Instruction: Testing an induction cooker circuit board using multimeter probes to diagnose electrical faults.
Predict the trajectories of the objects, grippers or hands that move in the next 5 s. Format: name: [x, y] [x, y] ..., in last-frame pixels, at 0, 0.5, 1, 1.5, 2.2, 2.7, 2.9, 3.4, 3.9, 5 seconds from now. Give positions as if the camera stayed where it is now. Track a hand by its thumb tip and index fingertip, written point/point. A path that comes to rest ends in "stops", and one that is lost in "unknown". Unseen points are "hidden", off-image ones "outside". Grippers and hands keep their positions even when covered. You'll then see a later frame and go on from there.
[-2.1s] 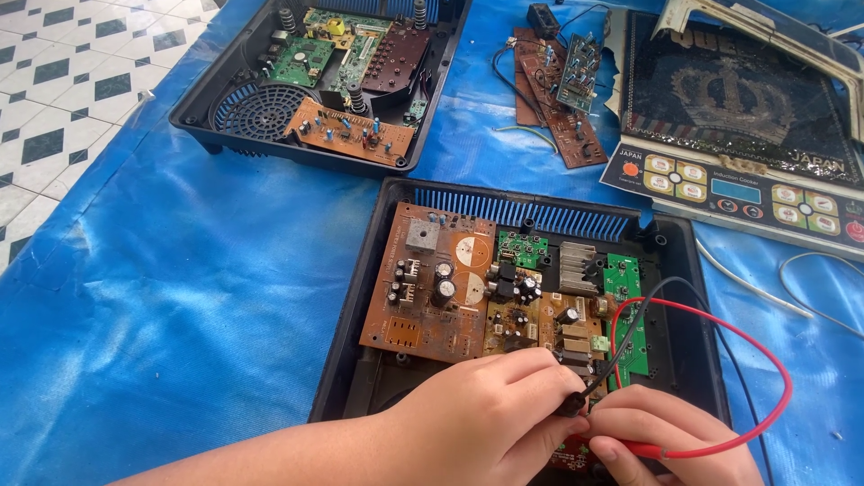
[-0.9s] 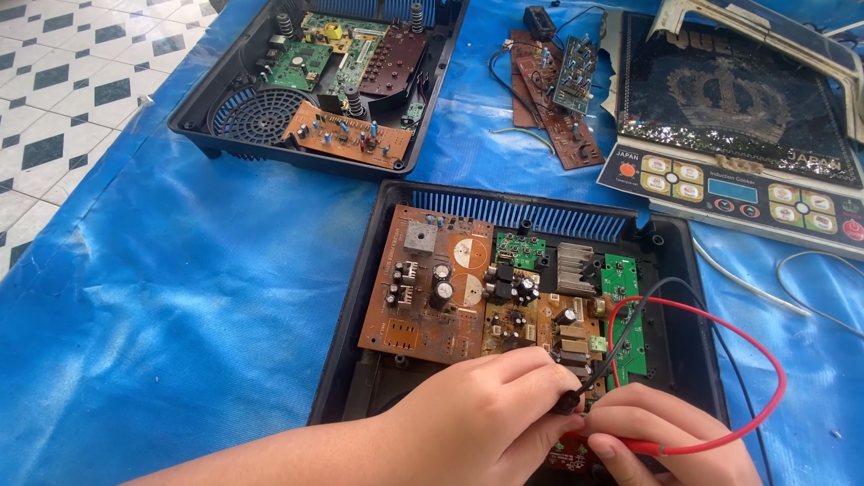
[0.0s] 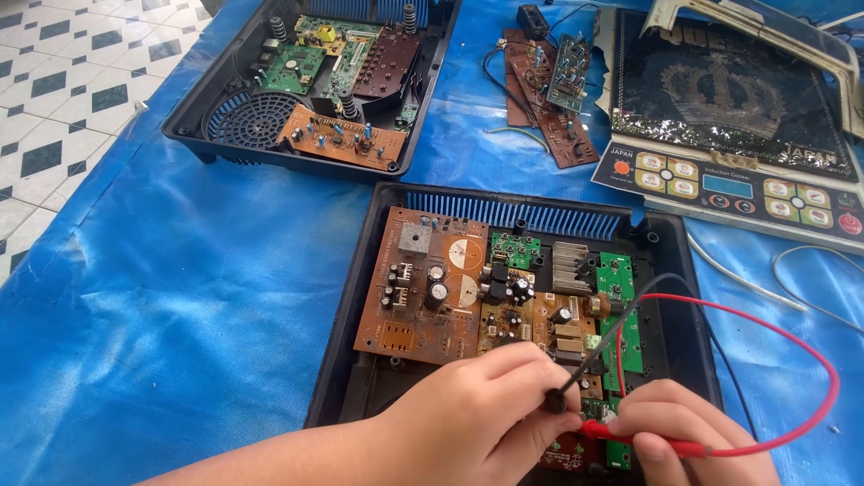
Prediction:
red multimeter probe: [637, 440] [629, 437] [629, 437] [627, 437] [609, 418] [610, 421] [618, 423] [631, 405] [627, 397] [615, 402]
black multimeter probe: [555, 400] [567, 423] [566, 424] [565, 423] [566, 403] [577, 414] [594, 414] [603, 383] [607, 380] [597, 393]
left hand: [570, 415]/[569, 405] [574, 433]/[578, 414] [572, 433]/[578, 417] [572, 433]/[580, 414] [580, 425]/[576, 395] [597, 462]/[590, 430] [594, 466]/[561, 434] [613, 427]/[653, 364] [615, 425]/[639, 366] [610, 428]/[640, 378]
right hand: [634, 422]/[609, 436] [604, 425]/[591, 425] [600, 428]/[588, 423] [598, 428]/[586, 425] [592, 415]/[578, 403] [588, 421]/[582, 424] [595, 419]/[595, 427] [621, 383]/[606, 397] [604, 386]/[594, 394] [602, 390]/[597, 395]

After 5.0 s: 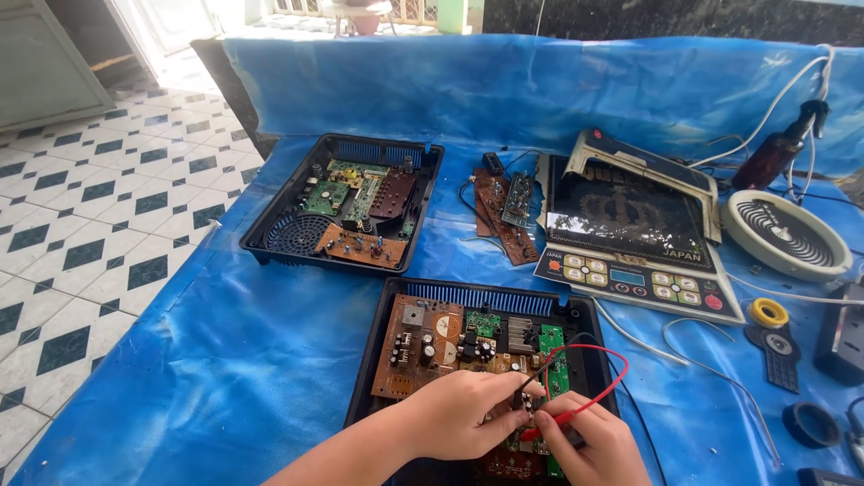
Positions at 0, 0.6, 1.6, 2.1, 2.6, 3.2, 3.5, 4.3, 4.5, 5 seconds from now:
red multimeter probe: [548, 425] [545, 430] hidden hidden [553, 433] [561, 427] [567, 427] [557, 431] stops
left hand: [523, 418]/[544, 392] [523, 430]/[523, 418] unknown

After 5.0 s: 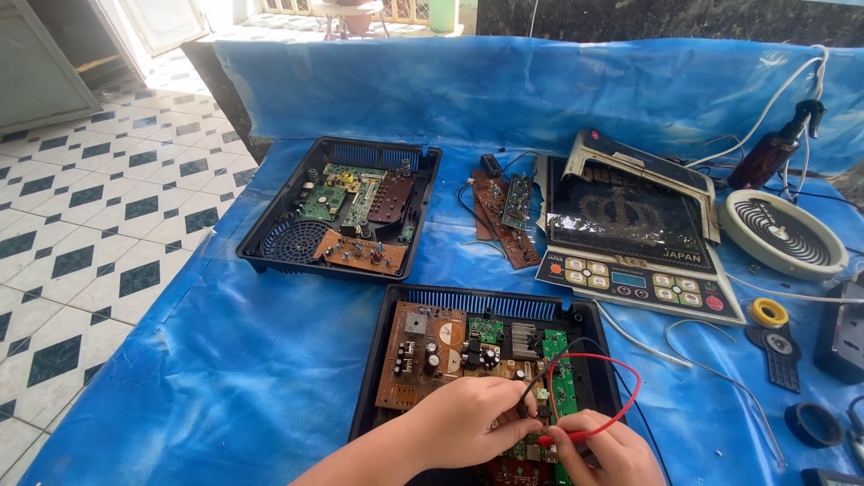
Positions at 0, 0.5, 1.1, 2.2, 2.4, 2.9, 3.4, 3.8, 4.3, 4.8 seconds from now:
right hand: [551, 434]/[553, 431] [550, 436]/[552, 429] [549, 436]/[551, 427] [547, 436]/[551, 427] [546, 435]/[550, 428] [546, 436]/[550, 428] [560, 426]/[564, 430] [569, 417]/[569, 432] [563, 423]/[562, 426] [562, 423]/[563, 425]

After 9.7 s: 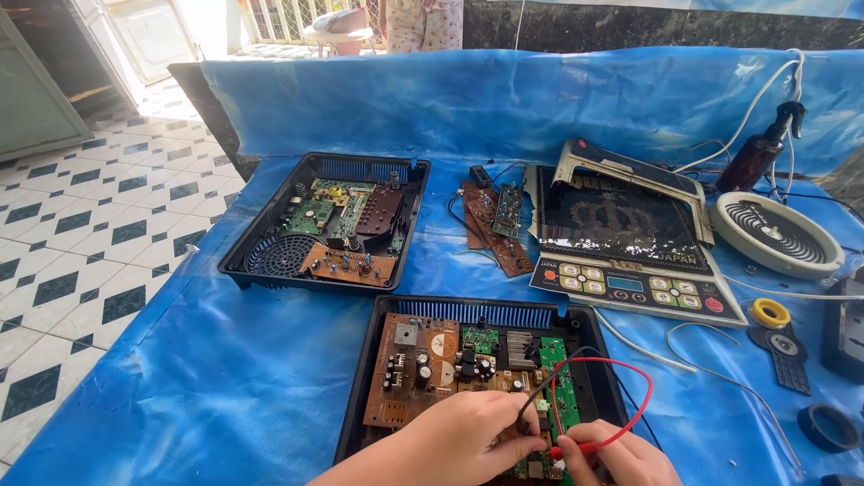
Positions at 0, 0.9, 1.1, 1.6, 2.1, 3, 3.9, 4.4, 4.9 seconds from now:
red multimeter probe: [576, 450] [570, 456] [572, 456] [571, 458] [570, 456] [571, 454] [574, 467] [567, 473] [566, 476]
black multimeter probe: [521, 424] [519, 425] [519, 425] [519, 427] [520, 425] [520, 426] [523, 443] stops
right hand: [557, 440]/[562, 449] [559, 452]/[561, 448] [559, 452]/[559, 449] [558, 454]/[559, 450] [558, 452]/[561, 448] [557, 452]/[557, 445] [552, 464]/[549, 453] [547, 468]/[546, 462] [548, 468]/[548, 463]

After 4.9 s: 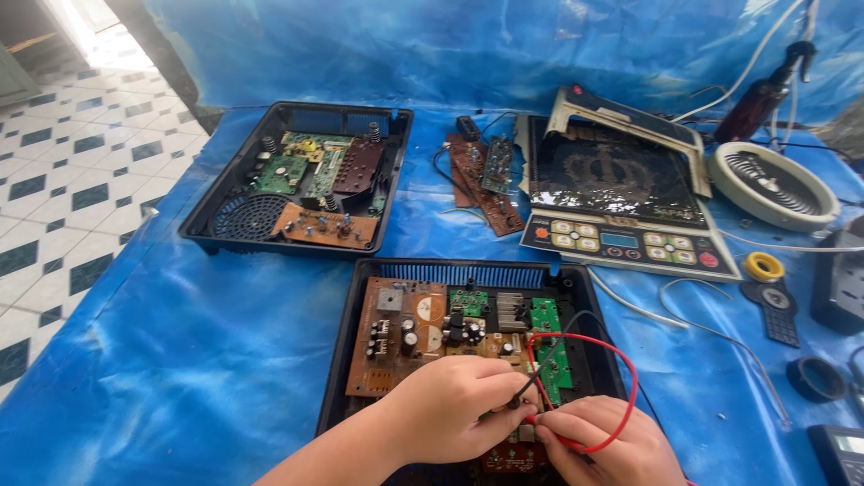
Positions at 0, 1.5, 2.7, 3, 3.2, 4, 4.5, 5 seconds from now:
red multimeter probe: [558, 436] [560, 422] [555, 425] [557, 422] [557, 423] [557, 421] [559, 419] [565, 414]
left hand: [529, 413]/[514, 410] [523, 408]/[522, 402] [524, 409]/[522, 402] [523, 407]/[519, 402] [524, 408]/[518, 401] [526, 406]/[523, 400] [526, 402]/[523, 396] [534, 412]/[533, 400]
right hand: [540, 429]/[539, 424] [542, 422]/[539, 418] [537, 430]/[535, 417] [540, 426]/[539, 417] [540, 426]/[539, 418] [537, 418]/[539, 411] [543, 419]/[544, 413] [550, 411]/[553, 409]

